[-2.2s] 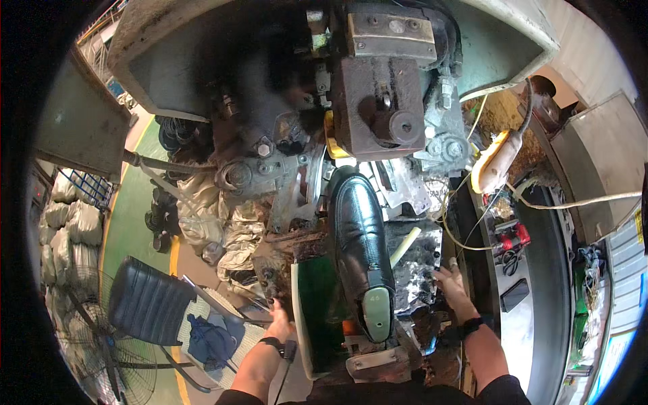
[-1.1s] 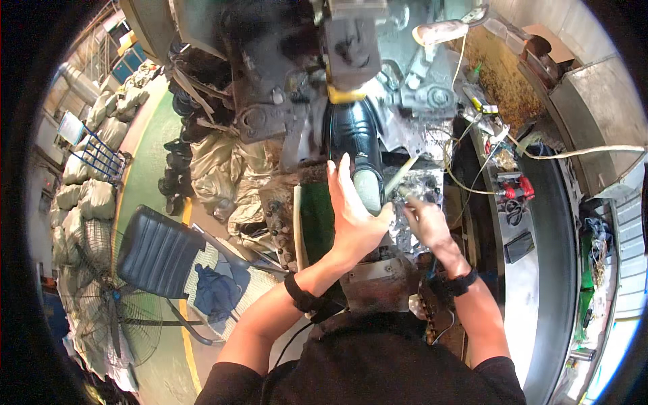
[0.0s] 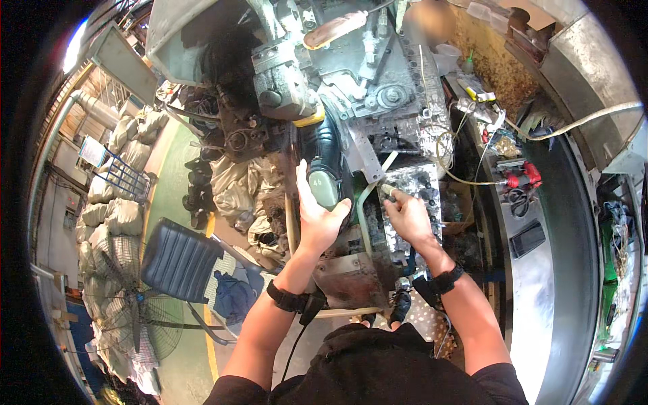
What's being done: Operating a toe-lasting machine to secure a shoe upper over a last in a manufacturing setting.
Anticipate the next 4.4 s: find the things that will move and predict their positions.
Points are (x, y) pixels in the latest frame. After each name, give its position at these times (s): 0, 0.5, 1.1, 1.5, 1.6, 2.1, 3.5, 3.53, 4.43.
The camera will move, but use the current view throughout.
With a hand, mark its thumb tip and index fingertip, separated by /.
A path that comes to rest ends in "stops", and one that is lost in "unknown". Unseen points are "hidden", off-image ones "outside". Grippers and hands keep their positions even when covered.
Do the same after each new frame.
black leather loafer on a green last: (323, 157) (324, 157) (322, 158) (325, 158) (325, 158) (325, 160) (444, 285) (449, 289) outside
left hand: (346, 200)/(306, 162) (347, 201)/(305, 165) (347, 201)/(304, 165) (346, 202)/(304, 164) (346, 202)/(305, 165) (336, 192)/(308, 166) (467, 257)/(468, 239) (474, 252)/(475, 242) (498, 279)/(495, 273)
right hand: (388, 202)/(390, 191) (389, 199)/(388, 191) (387, 201)/(388, 192) (389, 201)/(391, 193) (390, 201)/(391, 192) (353, 210)/(371, 177) (415, 379)/(491, 361) (421, 380)/(496, 364) (508, 301)/(532, 288)

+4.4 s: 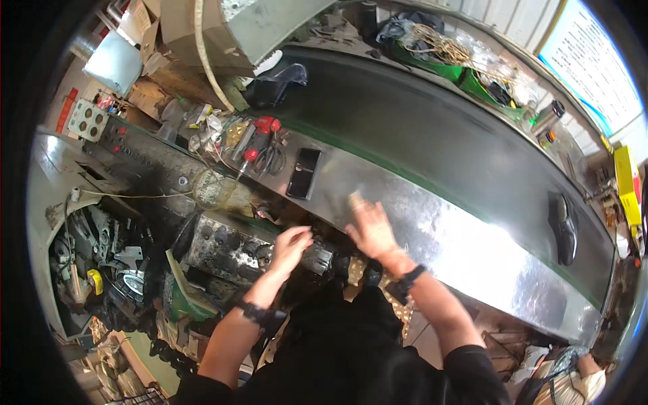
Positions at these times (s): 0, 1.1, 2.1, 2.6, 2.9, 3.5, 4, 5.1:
black leather shoe upper: (275, 87) (377, 152) (437, 197) (456, 218) (399, 224) (392, 239) (385, 234) (165, 284)
pale green shoe last: (266, 64) hidden (334, 99) (384, 189) (398, 198) (398, 251) (390, 251) (158, 318)
left hand: (309, 233)/(309, 228) (300, 75)/(297, 67) (316, 128)/(330, 104) (396, 273)/(405, 263) (390, 167)/(392, 175) (388, 182)/(376, 186) (383, 186)/(375, 188) (141, 324)/(143, 312)
right hand: (351, 228)/(356, 197) (395, 171)/(417, 175) (451, 245)/(471, 237) (490, 265)/(486, 257) (390, 286)/(401, 268) (392, 293)/(424, 262) (384, 297)/(408, 264) (156, 289)/(157, 289)

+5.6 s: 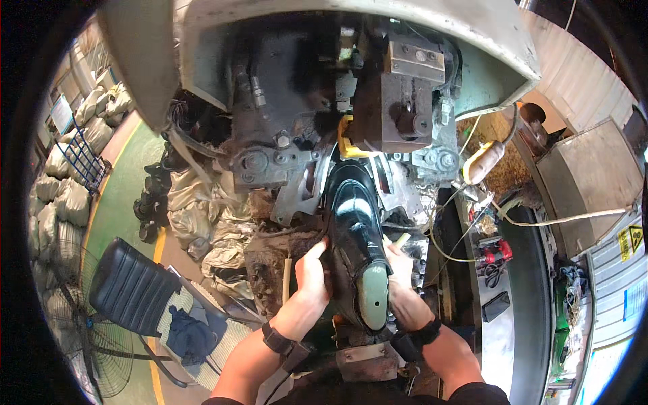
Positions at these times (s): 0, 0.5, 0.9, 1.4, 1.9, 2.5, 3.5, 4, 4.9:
left hand: (325, 239)/(339, 241) (319, 235)/(335, 235) (324, 230)/(340, 233) (266, 277)/(265, 274) (328, 233)/(350, 226) (342, 270)/(337, 253) (370, 283)/(338, 239) (365, 278)/(339, 242) (364, 281)/(336, 246)
right hand: (379, 241)/(376, 232) (375, 231)/(372, 226) (381, 228)/(372, 228) (419, 256)/(414, 249) (391, 230)/(358, 229) (396, 274)/(402, 256) (399, 275)/(399, 267) stops

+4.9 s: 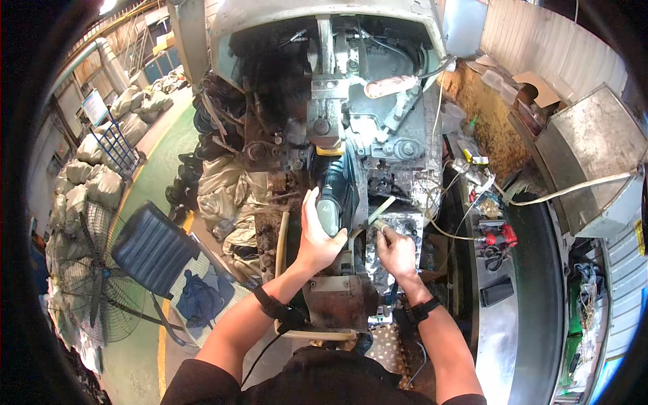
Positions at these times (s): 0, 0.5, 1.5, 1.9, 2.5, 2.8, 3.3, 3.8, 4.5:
black leather shoe upper: (334, 187) (334, 188) (336, 180) (335, 262) (460, 336) (511, 393) outside stops
pale green shoe last: (329, 207) (333, 210) (342, 209) (332, 273) (450, 343) (505, 394) outside stops
left hand: (342, 229)/(314, 190) (349, 230)/(318, 191) (302, 222)/(305, 215) (295, 221)/(313, 218) (465, 283)/(475, 285) (472, 335)/(475, 326) (454, 324)/(454, 318) (462, 337)/(476, 333) (464, 333)/(477, 331)
right hand: (380, 233)/(382, 230) (384, 233)/(383, 229) (329, 231)/(368, 190) (410, 297)/(386, 278) (476, 361)/(461, 345) outside (488, 369)/(502, 365) outside outside

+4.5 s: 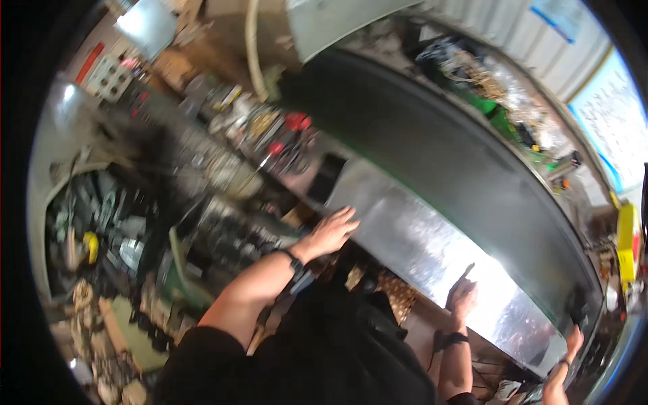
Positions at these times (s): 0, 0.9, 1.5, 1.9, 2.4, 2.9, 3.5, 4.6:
blue-handled pliers: hidden (239, 278) (214, 301) stops
left hand: (347, 236)/(356, 222) (245, 286)/(244, 273) (198, 304)/(194, 312) (196, 301)/(192, 304) (191, 298)/(190, 301) (190, 296)/(187, 295) (187, 299)/(184, 296) (183, 297)/(181, 295)
right hand: (465, 283)/(477, 275) (472, 276)/(480, 263) (467, 270)/(482, 261) (465, 269)/(479, 258) (463, 268)/(475, 256) (463, 268)/(474, 256) (458, 275)/(475, 259) (456, 275)/(470, 262)

